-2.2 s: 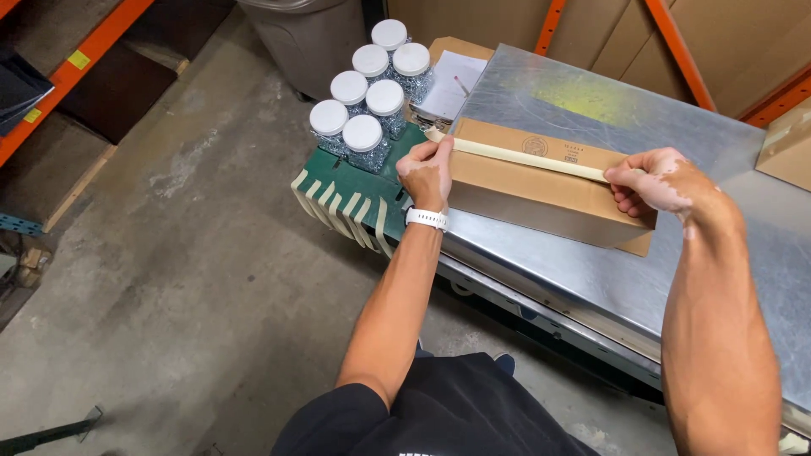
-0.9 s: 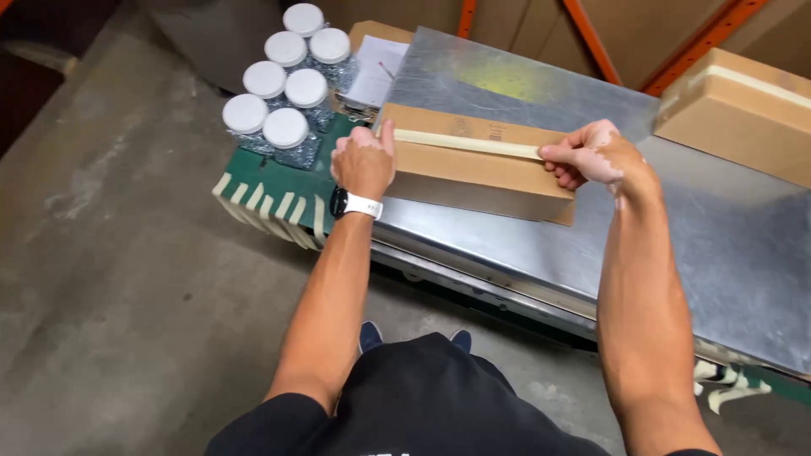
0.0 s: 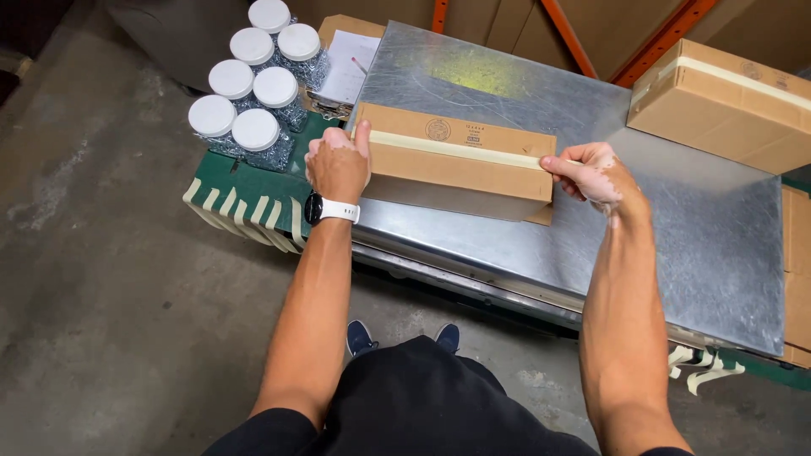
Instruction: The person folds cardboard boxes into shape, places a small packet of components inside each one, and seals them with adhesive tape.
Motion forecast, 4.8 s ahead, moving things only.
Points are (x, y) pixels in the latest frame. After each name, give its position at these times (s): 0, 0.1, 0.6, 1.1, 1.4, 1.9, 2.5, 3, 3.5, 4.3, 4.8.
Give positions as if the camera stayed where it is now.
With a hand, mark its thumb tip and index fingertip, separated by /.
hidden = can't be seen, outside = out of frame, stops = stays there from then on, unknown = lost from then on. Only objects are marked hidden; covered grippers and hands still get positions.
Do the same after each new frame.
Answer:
long cardboard box: (454, 165) (455, 167) (455, 165) (451, 163) (453, 166) (456, 169) (431, 164) (427, 173) (431, 185) (443, 186) (442, 193)
white-lidded jar of screws: (262, 139) (262, 139) (262, 139) (262, 139) (262, 139) (262, 139) (262, 139) (262, 139) (262, 139) (282, 140) (221, 52)
left hand: (365, 122)/(349, 140) (365, 122)/(348, 141) (366, 123)/(351, 146) (370, 122)/(353, 145) (369, 124)/(353, 145) (391, 128)/(355, 150) (319, 146)/(313, 147) (314, 148)/(329, 170) (323, 152)/(316, 141) (306, 157)/(274, 116) (243, 71)/(183, 31)
right hand: (541, 163)/(554, 180) (541, 160)/(554, 180) (538, 172)/(545, 196) (484, 148)/(483, 154) (414, 193)/(423, 152) (532, 153)/(563, 124) (475, 234)/(491, 239) (456, 186)/(457, 140) (440, 241)/(462, 142) (466, 243)/(477, 148) (458, 240)/(469, 146)

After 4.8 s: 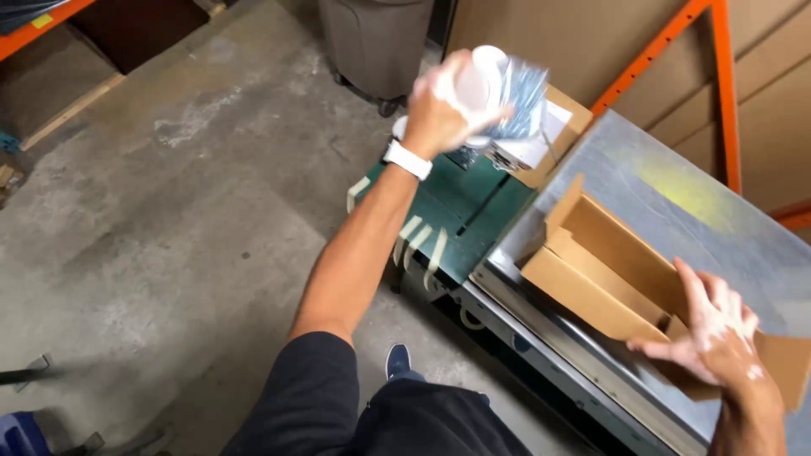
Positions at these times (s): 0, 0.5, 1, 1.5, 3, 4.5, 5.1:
long cardboard box: (627, 291) (637, 310) (663, 294) (657, 294) (637, 292) (660, 297) (641, 284)
white-lidded jar of screws: (504, 96) (658, 285) (610, 274) (621, 279) hidden hidden hidden
strip of masking tape: (435, 257) (435, 257) (435, 257) hidden (437, 261) (670, 267) (639, 258)
left hand: (513, 119)/(476, 67) (675, 290)/(641, 220) (588, 269)/(579, 234) (553, 284)/(568, 250) (436, 269)/(430, 270) (615, 204)/(589, 234) (562, 201)/(549, 200)
right hand: (630, 345)/(678, 259) (616, 349)/(688, 276) (618, 372)/(704, 287) (664, 375)/(748, 336) (597, 283)/(619, 252) (705, 309)/(721, 337) (703, 302)/(727, 338)

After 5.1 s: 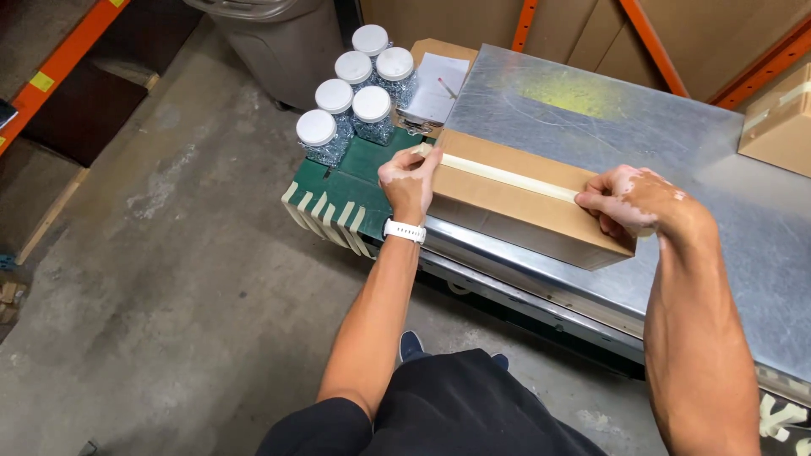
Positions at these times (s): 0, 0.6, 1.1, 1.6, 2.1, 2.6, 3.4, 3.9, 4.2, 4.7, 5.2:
long cardboard box: (526, 200) (534, 200) (533, 200) (533, 197) (529, 197) (520, 188) (532, 194) (626, 122) (650, 87) (695, 84) (690, 85)
strip of masking tape: (507, 177) (509, 178) (514, 179) (537, 182) (534, 187) (515, 177) (534, 184) (627, 109) (655, 69) (701, 64) (701, 61)
left hand: (438, 150)/(431, 153) (440, 151)/(423, 150) (436, 148)/(429, 170) (451, 144)/(427, 166) (449, 144)/(424, 165) (449, 143)/(420, 163) (472, 178)/(437, 162) (569, 129)/(520, 97) (595, 92)/(551, 66) (632, 79)/(587, 53) (744, 250)/(743, 234)
right hand: (580, 197)/(605, 222) (579, 199)/(601, 223) (580, 202)/(604, 223) (632, 214)/(641, 237) (623, 216)/(622, 242) (563, 185)/(576, 180) (595, 251)/(631, 216) (693, 168)/(734, 132) (725, 131)/(756, 89) (765, 132)/(801, 93) outside

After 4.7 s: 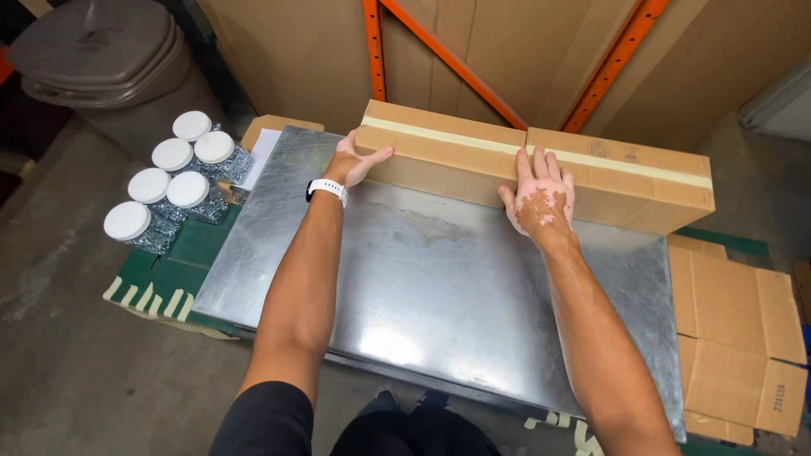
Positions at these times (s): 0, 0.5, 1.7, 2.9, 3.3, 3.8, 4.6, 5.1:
small cardboard box: (738, 339) (738, 339) (792, 273) (317, 201) (301, 266) (301, 258) (315, 260) (305, 254)
left hand: (393, 151)/(365, 129) (494, 297)/(487, 283) outside (273, 260)/(250, 183) (231, 327)/(239, 259) (202, 264)/(186, 189) (234, 259)/(237, 226) (188, 323)/(190, 321)
right hand: (500, 187)/(521, 152) (597, 274)/(632, 245) outside (351, 215)/(339, 186) (284, 301)/(311, 264) (267, 256)/(312, 187) (216, 283)/(227, 237) (211, 284)/(216, 237)

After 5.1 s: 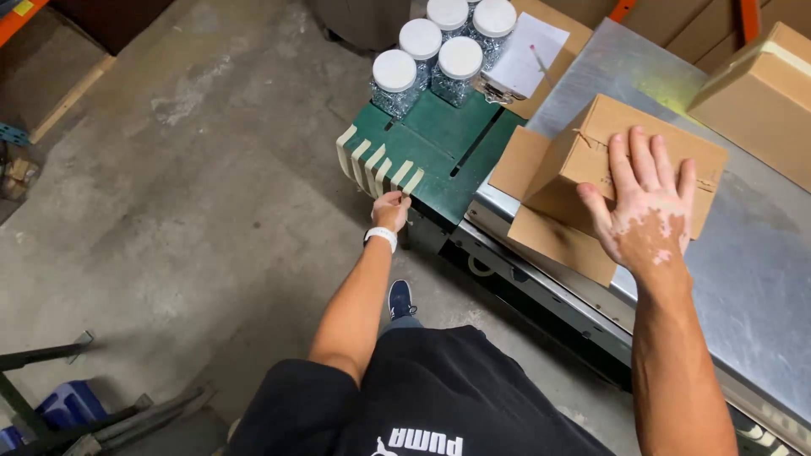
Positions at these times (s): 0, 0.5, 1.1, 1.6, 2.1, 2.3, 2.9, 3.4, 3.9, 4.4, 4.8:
strip of masking tape: (409, 186) (419, 216) (418, 230) (611, 174) (645, 141) (631, 133) (636, 128) (638, 146) (613, 150) (619, 141) (623, 144)
left hand: (407, 198)/(402, 195) (411, 190)/(408, 198) (424, 217)/(423, 209) (643, 115)/(644, 76) (628, 102)/(594, 63) (613, 107)/(569, 65) (604, 107)/(567, 52) (598, 114)/(569, 28) (546, 142)/(508, 109) (574, 112)/(557, 121) (570, 118)/(553, 132)
right hand: (581, 186)/(615, 137) (585, 187)/(620, 137) (583, 184)/(619, 136) (685, 148)/(621, 136) (637, 162)/(639, 159) (669, 158)/(667, 154) (677, 173)/(685, 188) (684, 183)/(690, 194) stops

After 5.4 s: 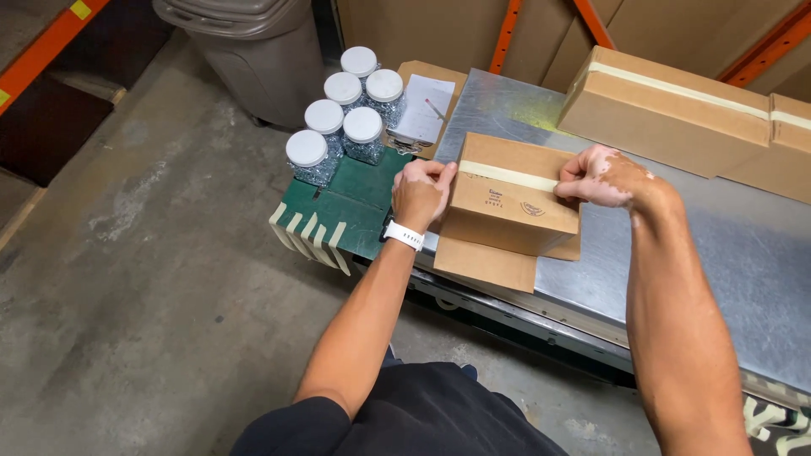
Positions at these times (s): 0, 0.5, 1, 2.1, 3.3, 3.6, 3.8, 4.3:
small cardboard box: (511, 203) (515, 204) (517, 206) (518, 201) (533, 122) (495, 169) (496, 169) (492, 197)
strip of masking tape: (507, 176) (521, 176) (523, 182) (535, 185) hidden hidden hidden hidden
left hand: (461, 162)/(452, 172) (478, 156)/(451, 173) (477, 155)/(450, 173) (476, 156)/(452, 175) (449, 141)/(451, 133) (414, 159)/(416, 163) (423, 162)/(423, 195) (436, 176)/(400, 171)
right hand: (558, 196)/(573, 204) (565, 190)/(570, 202) (569, 194)/(570, 209) (480, 204)/(482, 166) (562, 200)/(576, 201) (496, 259)/(508, 252) (523, 188)/(520, 192) (494, 258)/(524, 140)

